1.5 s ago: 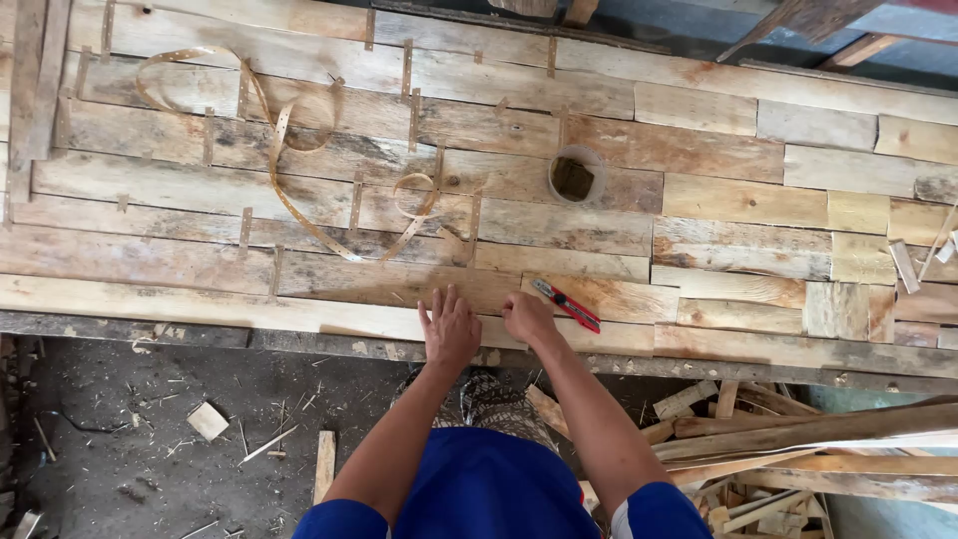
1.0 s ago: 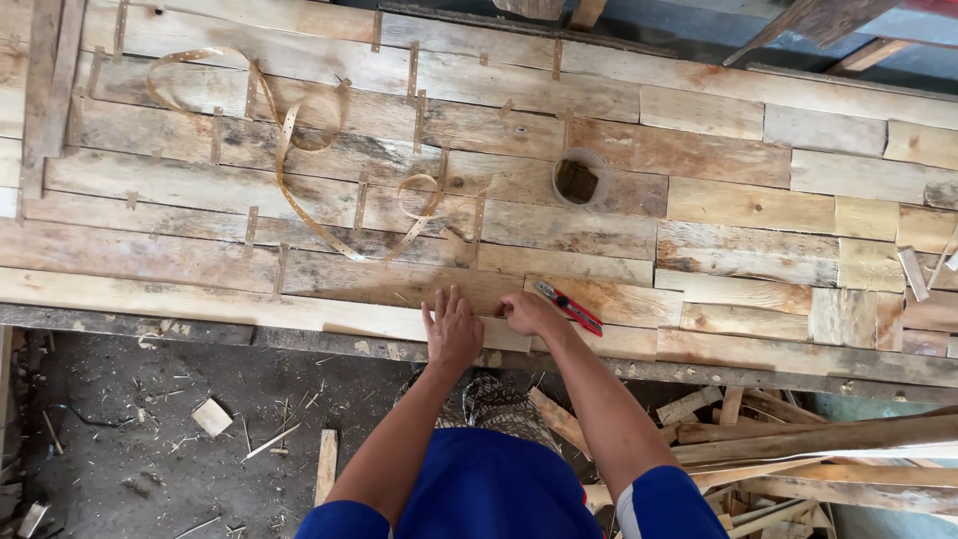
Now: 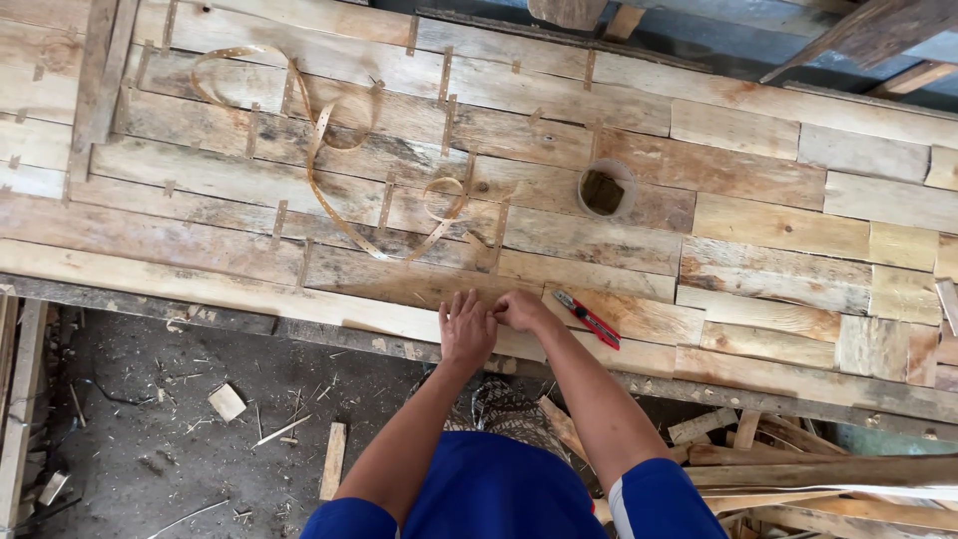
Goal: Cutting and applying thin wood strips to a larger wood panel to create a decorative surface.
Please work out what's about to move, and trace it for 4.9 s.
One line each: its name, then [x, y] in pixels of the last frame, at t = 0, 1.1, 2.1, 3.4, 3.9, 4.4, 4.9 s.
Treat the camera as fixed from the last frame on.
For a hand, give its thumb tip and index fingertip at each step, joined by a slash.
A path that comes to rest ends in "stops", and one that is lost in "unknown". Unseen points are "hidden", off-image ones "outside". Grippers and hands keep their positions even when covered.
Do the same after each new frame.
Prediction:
thin wood sliver: [491, 310] [493, 304] [513, 322] [515, 321] [523, 322] [538, 319] [512, 282]
left hand: [489, 314]/[483, 307] [489, 331]/[490, 312] [490, 340]/[489, 317] [488, 339]/[492, 318] [491, 337]/[491, 321] [515, 342]/[512, 329] [512, 340]/[520, 320]
right hand: [492, 320]/[494, 314] [550, 307]/[552, 305] [535, 342]/[543, 328] [538, 325]/[545, 325] [556, 326]/[556, 322] [565, 343]/[572, 330] [583, 331]/[597, 307]

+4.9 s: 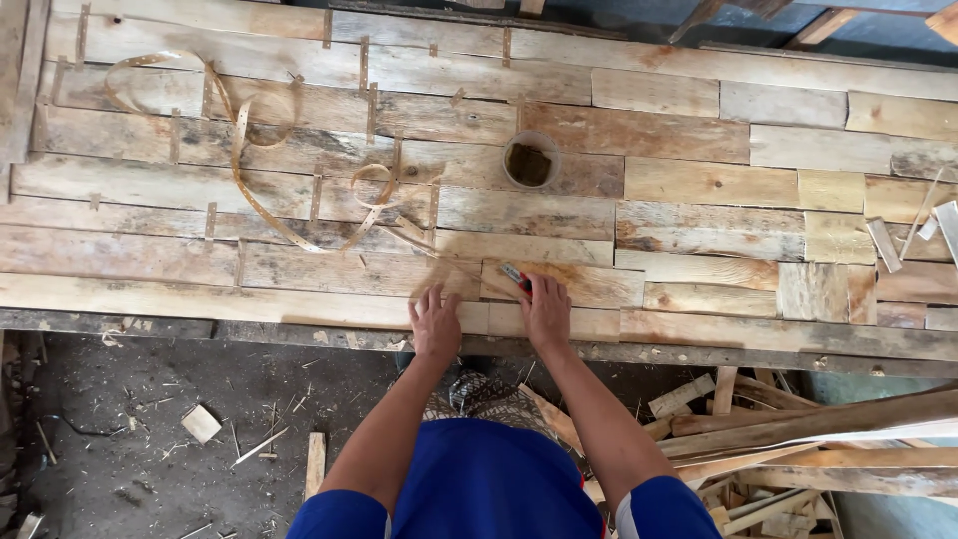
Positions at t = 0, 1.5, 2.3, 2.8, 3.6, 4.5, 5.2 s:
red utility knife: [527, 287] [531, 273] [534, 271] [522, 281] [486, 301] [477, 296] [475, 295]
thin wood sliver: [446, 260] [440, 263] [441, 262] [421, 259] [407, 254] stops
left hand: [451, 318]/[458, 297] [456, 320]/[465, 286] [457, 321]/[468, 287] [471, 305]/[474, 285] [465, 297]/[485, 265] stops
right hand: [520, 301]/[530, 274] [514, 286]/[529, 260] [519, 281]/[531, 261] [511, 290]/[520, 276] [490, 317]/[498, 285] [482, 322]/[493, 286] [478, 323]/[492, 286]

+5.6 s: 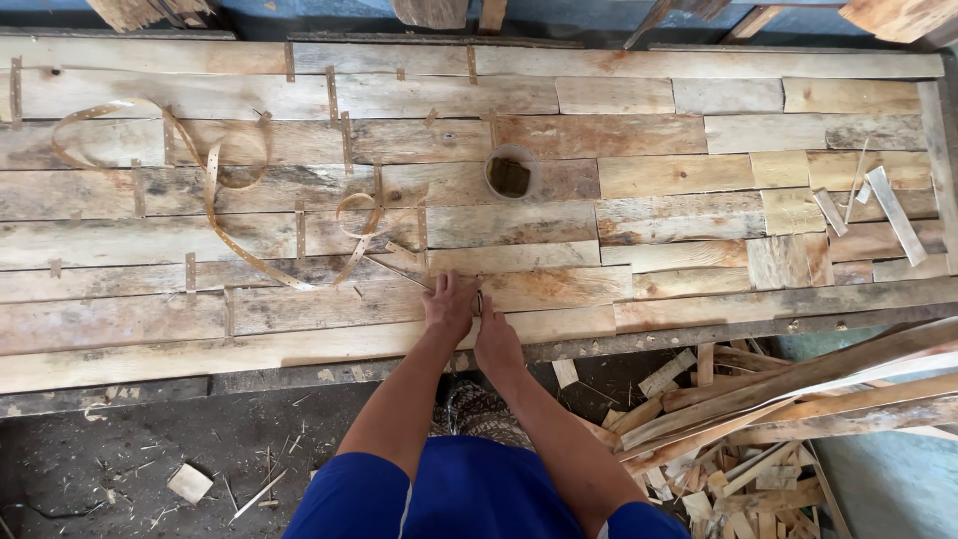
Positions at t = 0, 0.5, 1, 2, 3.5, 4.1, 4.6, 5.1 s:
red utility knife: [481, 305] [481, 308] [501, 316] [506, 300] [542, 182] [509, 80] [504, 71] [539, 142]
thin wood sliver: [401, 274] [401, 274] [401, 274] [413, 291] [479, 166] hidden hidden hidden
left hand: [462, 314]/[478, 277] [463, 313]/[477, 278] [465, 312]/[477, 285] [467, 317]/[471, 315] [458, 187]/[458, 161] [447, 135]/[440, 112] [441, 143]/[437, 123] [449, 199]/[450, 187]
right hand: [485, 332]/[491, 295] [483, 342]/[490, 303] [502, 332]/[507, 302] [498, 312]/[509, 306] [531, 167]/[539, 165] [499, 67]/[497, 71] [492, 52]/[502, 55] [531, 129]/[532, 123]

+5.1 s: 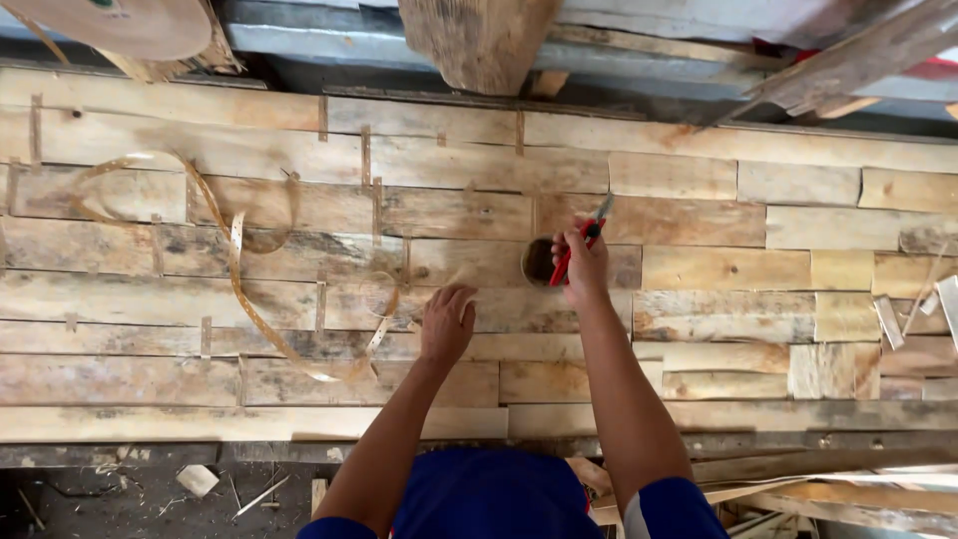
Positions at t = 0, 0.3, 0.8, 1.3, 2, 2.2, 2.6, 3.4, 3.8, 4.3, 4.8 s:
red utility knife: [578, 244] [569, 337] [546, 375] [526, 391] [517, 387] [527, 391] [535, 416] [533, 429] [538, 407] [533, 377] [535, 365]
left hand: [471, 304]/[473, 290] [495, 377]/[496, 367] [486, 410]/[495, 381] [489, 408]/[487, 371] [488, 415]/[487, 370] [488, 414]/[490, 372] stops
right hand: [571, 230]/[572, 220] [556, 333]/[557, 322] [539, 387]/[543, 373] [521, 405]/[527, 371] [518, 401]/[522, 365] [523, 401]/[531, 366] [535, 430]/[538, 396] [534, 445]/[534, 410] [528, 410]/[536, 386] [524, 392]/[537, 377] [523, 374]/[537, 369]

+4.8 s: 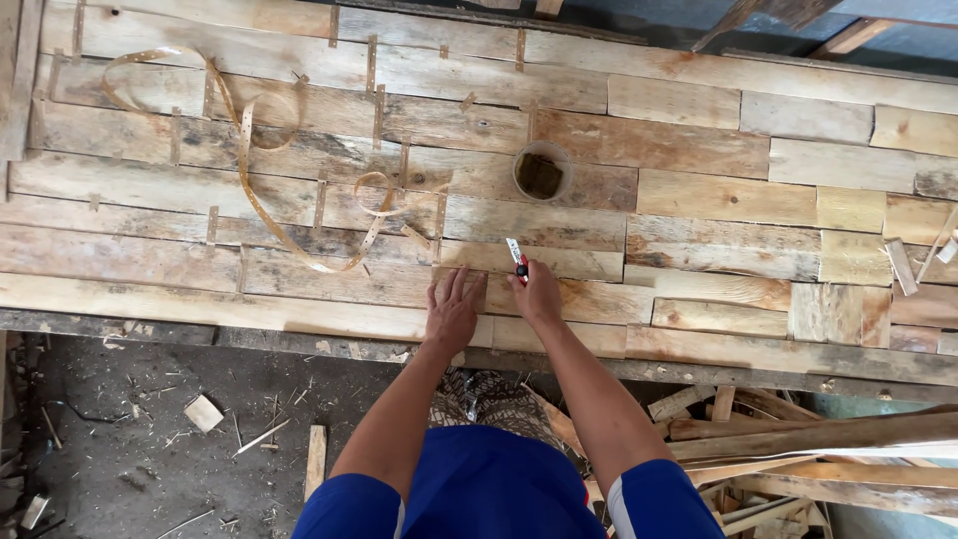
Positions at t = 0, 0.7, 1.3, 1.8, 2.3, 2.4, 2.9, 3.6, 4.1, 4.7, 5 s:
red utility knife: [521, 268] [521, 268] [520, 267] [515, 271] [514, 273] [516, 275] [516, 287] [517, 303] [515, 294] [540, 283] [547, 276]
right hand: [508, 276]/[522, 272] [509, 275]/[524, 275] [508, 275]/[522, 273] [506, 278]/[521, 275] [505, 282]/[519, 272] [506, 283]/[520, 274] [507, 300]/[517, 286] [505, 314]/[522, 309] [505, 306]/[521, 297] [531, 290]/[546, 267] [535, 287]/[560, 262]

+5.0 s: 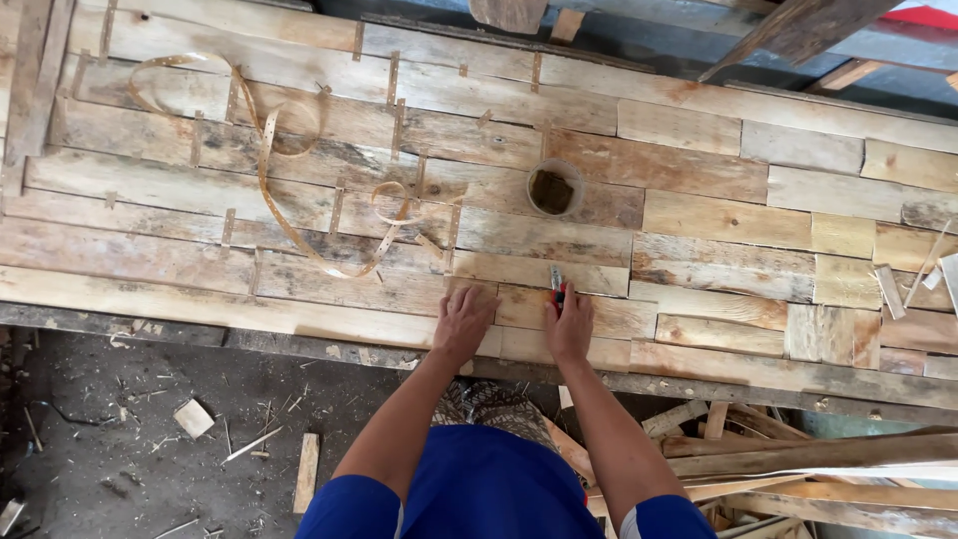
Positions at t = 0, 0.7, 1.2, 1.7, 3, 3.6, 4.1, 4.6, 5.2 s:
short piece of brown paper tape: [430, 247] [430, 247] [426, 250] [436, 242] [546, 235] [557, 199] [553, 203] [554, 205] [562, 220]
left hand: [486, 327]/[498, 298] [479, 327]/[485, 306] [479, 326]/[483, 312] [478, 325]/[485, 302] [538, 233]/[535, 234] [549, 198]/[536, 200] [544, 195]/[536, 192] [544, 196]/[537, 195] [552, 218]/[551, 214]
right hand: [547, 304]/[572, 280] [446, 260]/[448, 244] [430, 253]/[433, 241] [438, 244]/[441, 241] [560, 229]/[556, 231] [567, 190]/[576, 194] [549, 194]/[575, 189] [548, 197]/[570, 194] [573, 210]/[583, 212]

